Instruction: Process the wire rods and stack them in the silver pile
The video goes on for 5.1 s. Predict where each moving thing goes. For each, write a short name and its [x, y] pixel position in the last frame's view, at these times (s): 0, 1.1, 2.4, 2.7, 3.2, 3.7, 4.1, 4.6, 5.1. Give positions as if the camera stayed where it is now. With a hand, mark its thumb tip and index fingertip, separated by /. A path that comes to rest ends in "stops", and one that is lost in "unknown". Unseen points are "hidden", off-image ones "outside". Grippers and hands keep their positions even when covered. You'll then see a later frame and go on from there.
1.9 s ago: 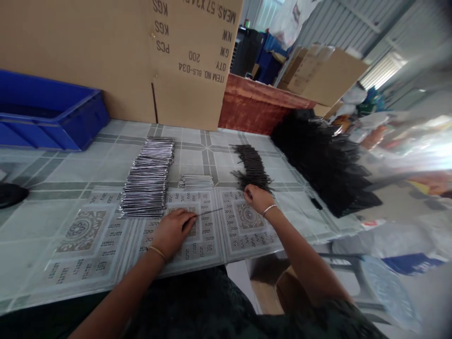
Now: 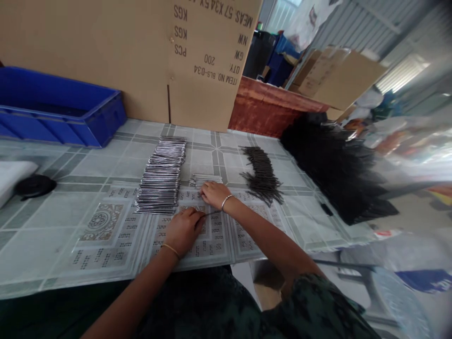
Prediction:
thin black sleeve: [210, 213] [243, 210] [237, 210] [238, 211] [230, 213] [186, 203] hidden hidden hidden
silver wire rod: hidden [206, 207] [211, 210] [212, 210] [211, 211] [179, 202] hidden hidden hidden
left hand: [204, 217]/[205, 216] [200, 212]/[198, 210] [201, 213]/[200, 213] [201, 213]/[200, 212] [202, 215]/[202, 213] [174, 203]/[174, 193] [138, 179]/[137, 171] [152, 183]/[143, 173] [148, 182]/[139, 171]
right hand: [202, 195]/[202, 195] [239, 209]/[233, 207] [230, 211]/[226, 208] [231, 211]/[226, 209] [228, 213]/[223, 211] [181, 203]/[182, 205] [144, 177]/[147, 179] [160, 187]/[179, 170] [177, 184]/[192, 167]

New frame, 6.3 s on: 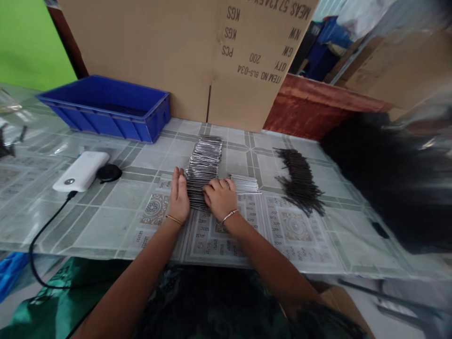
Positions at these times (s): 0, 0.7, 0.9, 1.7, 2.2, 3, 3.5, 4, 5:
silver wire rod: hidden hidden hidden [246, 193] [246, 193] [246, 193] [246, 193] [250, 194] [245, 211]
left hand: [180, 179]/[177, 167] [188, 180]/[178, 167] [179, 179]/[172, 168] [180, 179]/[173, 168] [181, 180]/[175, 169] [177, 179]/[172, 170] [226, 197]/[231, 187] [240, 199]/[242, 197] [236, 214]/[238, 211]
right hand: [203, 192]/[203, 193] [199, 207]/[214, 183] [211, 210]/[222, 186] [212, 209]/[213, 198] [214, 214]/[220, 195] [218, 209]/[215, 201] [285, 206]/[281, 201] [283, 202]/[281, 202] [295, 185]/[291, 180]

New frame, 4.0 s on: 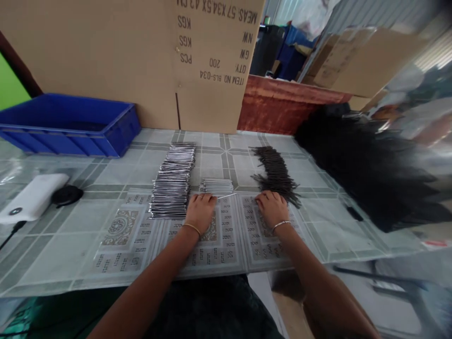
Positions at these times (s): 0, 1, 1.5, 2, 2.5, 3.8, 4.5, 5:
silver wire rod: [222, 197] [218, 215] [219, 214] [222, 215] [218, 216] hidden hidden hidden
thin black sleeve: hidden [273, 181] [244, 216] [247, 216] [231, 217] hidden hidden hidden
thin black sleeve: hidden [246, 197] [246, 197] [246, 197] [246, 197] [247, 193] [268, 193] [248, 215]
silver wire rod: hidden hidden hidden hidden hidden hidden [223, 193] [221, 212]
left hand: [212, 204]/[216, 201] [209, 220]/[212, 216] [208, 219]/[211, 219] [210, 219]/[213, 219] [213, 221]/[214, 217] [211, 207]/[217, 201] [216, 195]/[216, 195] [209, 224]/[216, 216]
right hand: [258, 201]/[256, 200] [263, 182]/[260, 178] [237, 216]/[233, 212] [239, 216]/[235, 213] [227, 221]/[223, 217] [247, 195]/[244, 195] [264, 195]/[258, 191] [239, 215]/[236, 212]

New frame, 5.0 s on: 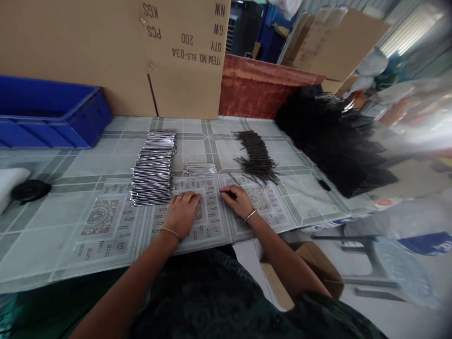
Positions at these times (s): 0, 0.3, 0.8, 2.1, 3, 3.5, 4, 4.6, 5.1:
thin black sleeve: [230, 193] [228, 195] [221, 198] hidden hidden hidden hidden hidden hidden
thin black sleeve: [234, 180] [234, 180] [234, 180] [234, 180] [231, 181] [218, 176] [158, 200] [172, 186] [225, 199]
left hand: [194, 206]/[200, 198] [194, 205]/[202, 197] [196, 205]/[204, 199] [131, 180]/[129, 173] [128, 180]/[120, 172] [127, 179]/[119, 173] [109, 185]/[111, 176] [116, 185]/[113, 176] [191, 187]/[196, 183]
right hand: [222, 194]/[219, 192] [221, 196]/[218, 194] [216, 200]/[212, 198] [157, 184]/[175, 172] [227, 180]/[230, 169] [214, 185]/[208, 179] [155, 204]/[156, 203] [166, 186]/[163, 184] [220, 199]/[217, 196]

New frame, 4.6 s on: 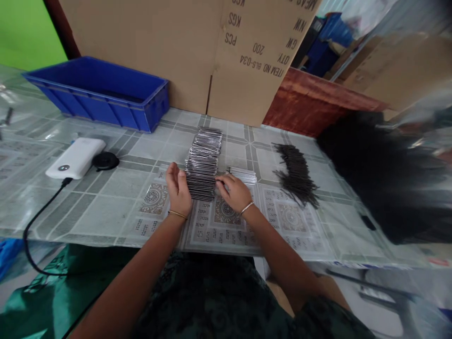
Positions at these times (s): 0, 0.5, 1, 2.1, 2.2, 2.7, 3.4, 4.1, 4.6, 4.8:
thin black sleeve: [224, 185] [265, 209] [269, 203] [266, 202] [266, 202] [264, 202] [238, 190] hidden hidden hidden
silver wire rod: hidden [245, 184] [245, 193] [248, 195] [249, 195] [249, 196] [232, 187] hidden hidden hidden
left hand: [181, 172]/[175, 163] [238, 190]/[241, 186] [238, 195]/[235, 193] [236, 197]/[240, 195] [236, 197]/[240, 195] [236, 198]/[241, 196] [232, 192]/[226, 180] [199, 181]/[186, 165] [241, 185]/[242, 181] [240, 181]/[240, 181]
right hand: [218, 183]/[214, 181] [262, 208]/[258, 204] [266, 201]/[263, 198] [265, 200]/[260, 198] [264, 200]/[260, 198] [263, 201]/[259, 198] [231, 186]/[229, 188] [247, 177]/[241, 172] [285, 194]/[279, 191] [288, 191]/[282, 187]

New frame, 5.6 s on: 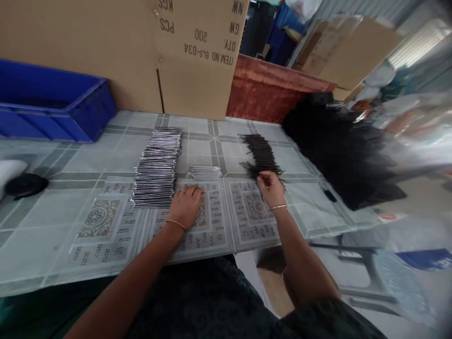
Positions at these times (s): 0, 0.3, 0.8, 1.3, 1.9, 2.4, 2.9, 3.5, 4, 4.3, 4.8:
silver wire rod: [208, 190] [208, 193] [210, 193] [209, 194] [209, 194] [211, 194] [187, 189] hidden hidden hidden hidden
thin black sleeve: hidden hidden [234, 197] [239, 192] [231, 195] [229, 196] [195, 191] hidden hidden hidden hidden
left hand: [201, 196]/[201, 194] [201, 196]/[201, 194] [202, 196]/[202, 194] [202, 197]/[203, 196] [202, 196]/[203, 195] [203, 196]/[204, 196] [186, 190]/[183, 178] [131, 170]/[138, 167] [133, 169]/[142, 166] [133, 172]/[122, 158] [196, 186]/[198, 184]
right hand: [257, 179]/[258, 176] [283, 178]/[286, 177] [249, 179]/[247, 174] [236, 190]/[232, 188] [225, 194]/[222, 192] [222, 196]/[219, 195] [187, 190]/[186, 191] [143, 176]/[156, 154] [151, 176]/[174, 162] [211, 178]/[219, 160] [252, 193]/[249, 184]

